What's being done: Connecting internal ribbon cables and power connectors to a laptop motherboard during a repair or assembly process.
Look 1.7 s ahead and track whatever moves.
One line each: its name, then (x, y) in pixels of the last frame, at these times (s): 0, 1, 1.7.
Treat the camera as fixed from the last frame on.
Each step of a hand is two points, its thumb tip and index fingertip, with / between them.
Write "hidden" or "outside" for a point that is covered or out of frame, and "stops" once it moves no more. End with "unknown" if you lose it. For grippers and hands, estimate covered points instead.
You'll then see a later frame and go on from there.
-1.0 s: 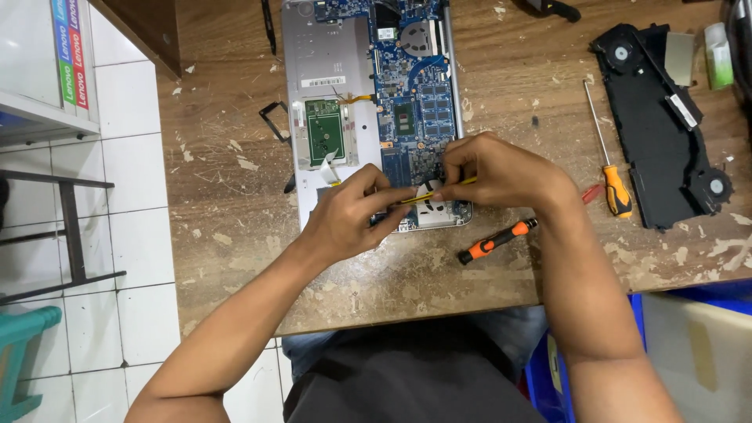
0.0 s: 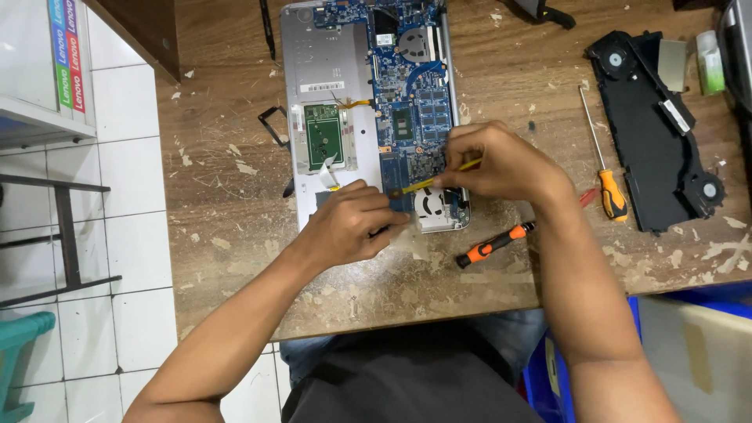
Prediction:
small yellow-handled brush: (434, 181) (428, 155) (433, 163)
right hand: (440, 180)/(455, 178) (433, 163)/(450, 162) (436, 170)/(453, 167)

